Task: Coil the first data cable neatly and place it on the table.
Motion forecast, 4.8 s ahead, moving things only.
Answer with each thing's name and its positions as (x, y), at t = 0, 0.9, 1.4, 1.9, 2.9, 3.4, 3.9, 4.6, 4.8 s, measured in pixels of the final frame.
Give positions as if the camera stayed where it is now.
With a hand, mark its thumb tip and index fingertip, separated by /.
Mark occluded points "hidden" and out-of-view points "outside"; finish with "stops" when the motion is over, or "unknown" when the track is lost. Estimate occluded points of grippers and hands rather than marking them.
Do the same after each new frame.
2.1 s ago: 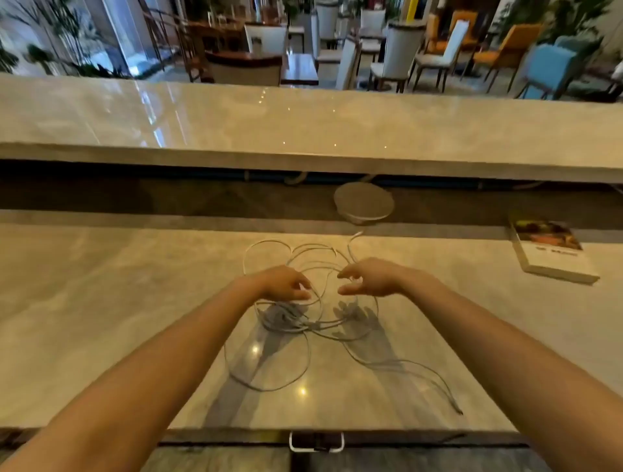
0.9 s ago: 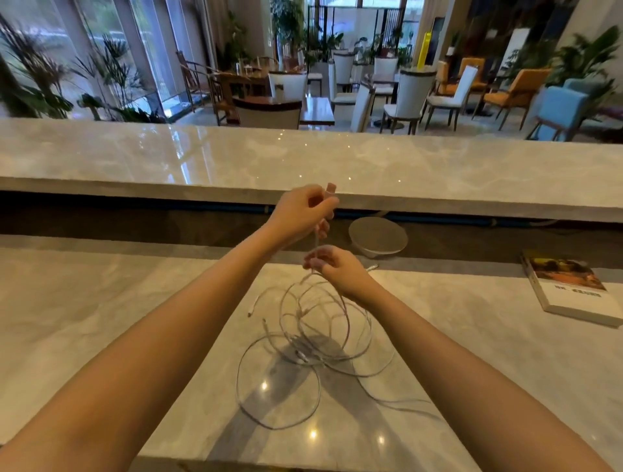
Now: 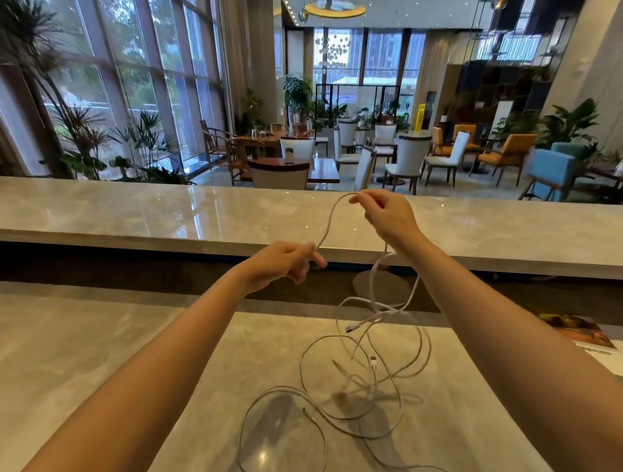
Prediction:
white data cable: (378, 268) (356, 310) (337, 324) (356, 331) (360, 325) (364, 329) (359, 321) stops
tangle of white cables: (365, 365) (355, 384) (354, 383) (354, 383) (375, 378) stops
left hand: (315, 244)/(326, 263) (298, 204)/(310, 207) (328, 257)/(337, 251) (304, 227)/(314, 217) (344, 332)/(347, 320) (356, 323)/(358, 328) (351, 321)/(352, 324) (341, 338)/(339, 324) (323, 338)/(327, 330)
right hand: (359, 191)/(349, 198) (350, 279)/(339, 284) (339, 312)/(335, 303) (387, 352)/(381, 363) (373, 298)/(358, 301) (380, 299)/(362, 306) (371, 329)/(367, 337) (389, 321)/(381, 328) (410, 312)/(402, 317)

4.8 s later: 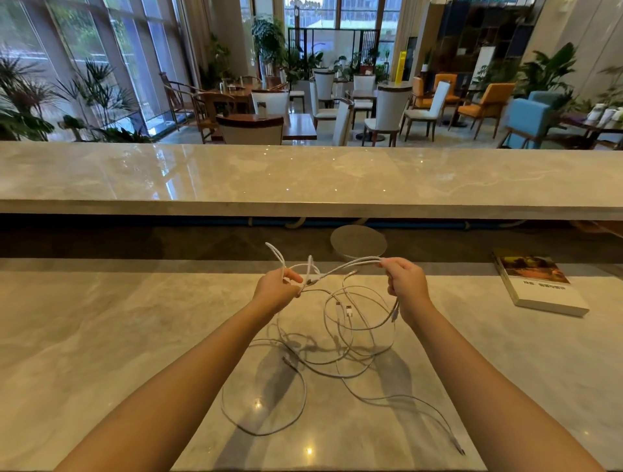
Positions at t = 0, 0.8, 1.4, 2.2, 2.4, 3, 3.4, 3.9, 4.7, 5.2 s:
white data cable: (329, 272) (305, 297) (315, 272) (298, 279) (295, 285) (311, 304) (316, 291) (305, 354) (298, 274) (328, 279)
left hand: (297, 291)/(302, 283) (288, 292)/(293, 273) (287, 287)/(294, 278) (232, 279)/(231, 272) (230, 253)/(235, 255) (310, 290)/(306, 304) (285, 282)/(290, 300) (303, 270)/(300, 283) (283, 220)/(296, 238) (267, 155)/(275, 142)
right hand: (383, 260)/(375, 266) (364, 279)/(371, 266) (329, 236)/(323, 241) (340, 274)/(335, 276) (331, 298)/(327, 298) (324, 270)/(321, 274) (354, 257)/(350, 265) (304, 279)/(305, 258) (320, 220)/(314, 222) (316, 252)/(310, 263)

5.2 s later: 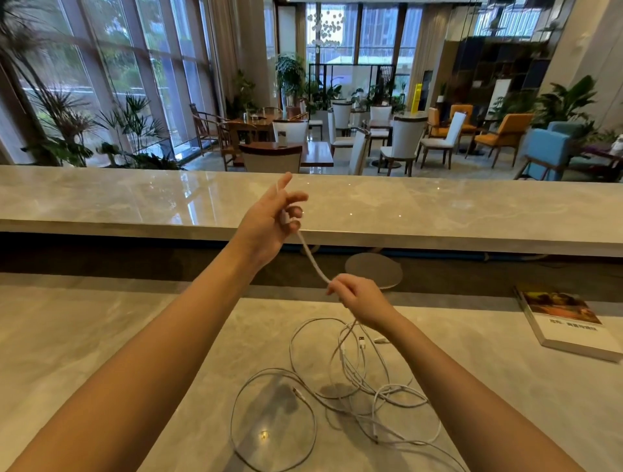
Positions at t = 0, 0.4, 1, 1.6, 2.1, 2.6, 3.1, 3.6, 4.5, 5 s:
white data cable: (343, 311) (390, 285) (310, 291) (319, 249) (309, 251) (311, 264) (294, 247) (296, 276) (317, 278) (327, 264)
left hand: (287, 190)/(295, 177) (316, 250)/(323, 270) (268, 198)/(285, 192) (298, 245)/(307, 265) (289, 229)/(295, 241) (285, 244)/(298, 256) (262, 231)/(269, 235) (299, 263)/(305, 278) (304, 260)/(310, 274) (312, 247)/(320, 258)
right hand: (331, 283)/(325, 294) (329, 240)/(331, 237) (312, 291)/(316, 304) (334, 236)/(333, 248) (321, 252)/(304, 267) (321, 254)/(318, 272) (338, 269)/(328, 279) (302, 270)/(305, 270) (325, 273)/(316, 280) (327, 260)/(321, 260)

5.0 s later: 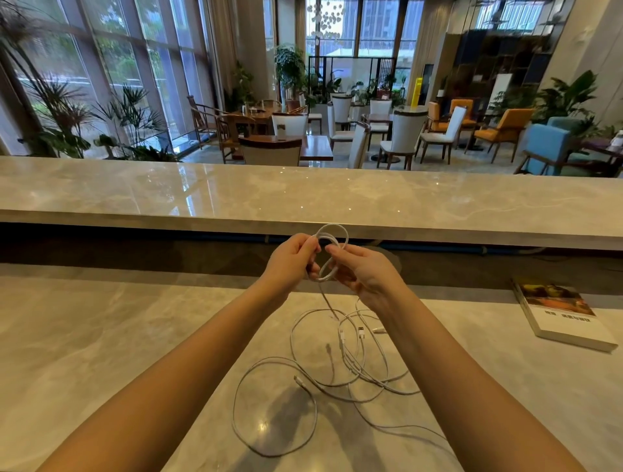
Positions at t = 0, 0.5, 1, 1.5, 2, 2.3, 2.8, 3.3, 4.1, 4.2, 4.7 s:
white data cable: (329, 253) (328, 258) (329, 267) (325, 273) (317, 268) (319, 273) (299, 266) (322, 265) (338, 274) stops
left hand: (314, 237)/(322, 247) (317, 244)/(324, 257) (317, 251)/(326, 262) (316, 259)/(320, 270) (302, 246)/(307, 255) (309, 251)/(312, 257) (286, 249)/(293, 260) (306, 249)/(314, 262) (332, 258)/(341, 261) (335, 266)/(340, 262) (323, 258)/(334, 261)
right hand: (329, 249)/(323, 250) (329, 254)/(324, 257) (335, 261)/(331, 264) (328, 268)/(324, 270) (341, 266)/(335, 270) (361, 276)/(356, 280) (356, 282)/(355, 293) (328, 277)/(321, 274) (350, 271)/(344, 277) (348, 269)/(342, 277) (349, 257)/(339, 275)

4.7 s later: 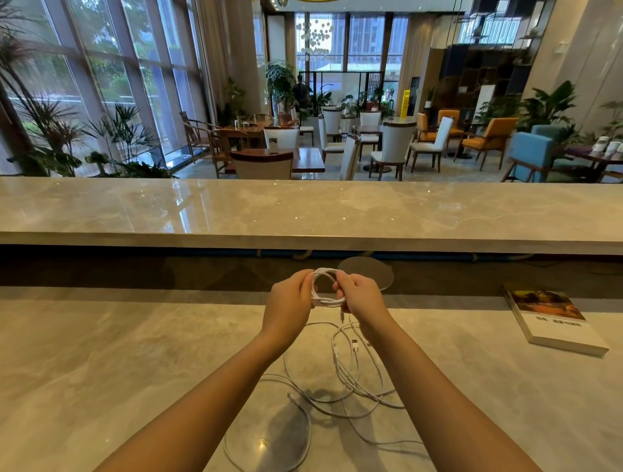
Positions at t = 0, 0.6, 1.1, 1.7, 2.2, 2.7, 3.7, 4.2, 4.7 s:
white data cable: (327, 288) (314, 291) (319, 303) (316, 303) (318, 313) (311, 322) (313, 317) (319, 306) (316, 303)
left hand: (312, 273)/(323, 275) (282, 282)/(287, 278) (311, 303)/(320, 304) (316, 289)/(325, 295) (320, 291)/(328, 302) (310, 299)/(319, 312) (311, 306)/(322, 292) (315, 282)/(326, 277) (313, 280)/(315, 275)
right hand: (338, 270)/(329, 288) (330, 285)/(320, 289) (327, 286)/(322, 279) (325, 287)/(329, 311) (313, 300)/(310, 282) (337, 288)/(328, 291) (330, 310)/(319, 311) (328, 306)/(321, 307) (326, 300)/(316, 305)

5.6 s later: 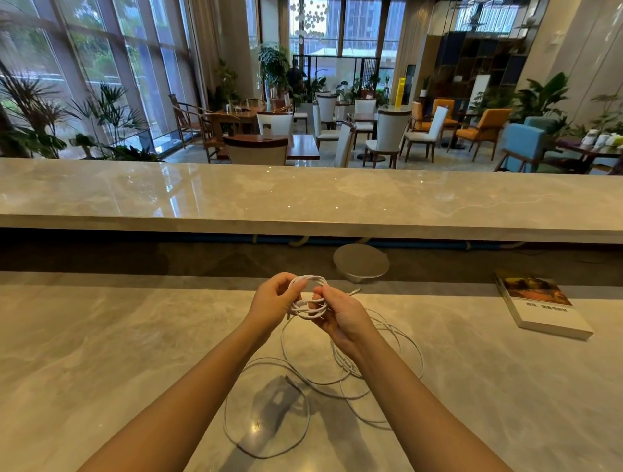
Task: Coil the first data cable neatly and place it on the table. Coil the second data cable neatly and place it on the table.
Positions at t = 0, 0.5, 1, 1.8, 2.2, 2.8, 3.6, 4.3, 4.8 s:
white data cable: (309, 297) (300, 301) (277, 311) (240, 337) stops
light grey data cable: (275, 392) (275, 392) (275, 392) (275, 392) (273, 398) (302, 346) (292, 288) (323, 252) (344, 225)
left hand: (304, 279)/(306, 286) (290, 295)/(299, 303) (267, 306)/(274, 303) (229, 331)/(229, 323) (271, 368)/(280, 366) (306, 319)/(306, 314) (308, 214)/(309, 211) (268, 145)/(288, 149) (309, 217)/(307, 244)
right hand: (321, 289)/(309, 292) (309, 291)/(299, 293) (285, 313)/(285, 312) (269, 339)/(270, 327) (300, 388)/(306, 385) (309, 305)/(303, 302) (308, 249)/(298, 248) (330, 264)/(320, 282) (320, 216)/(324, 210)

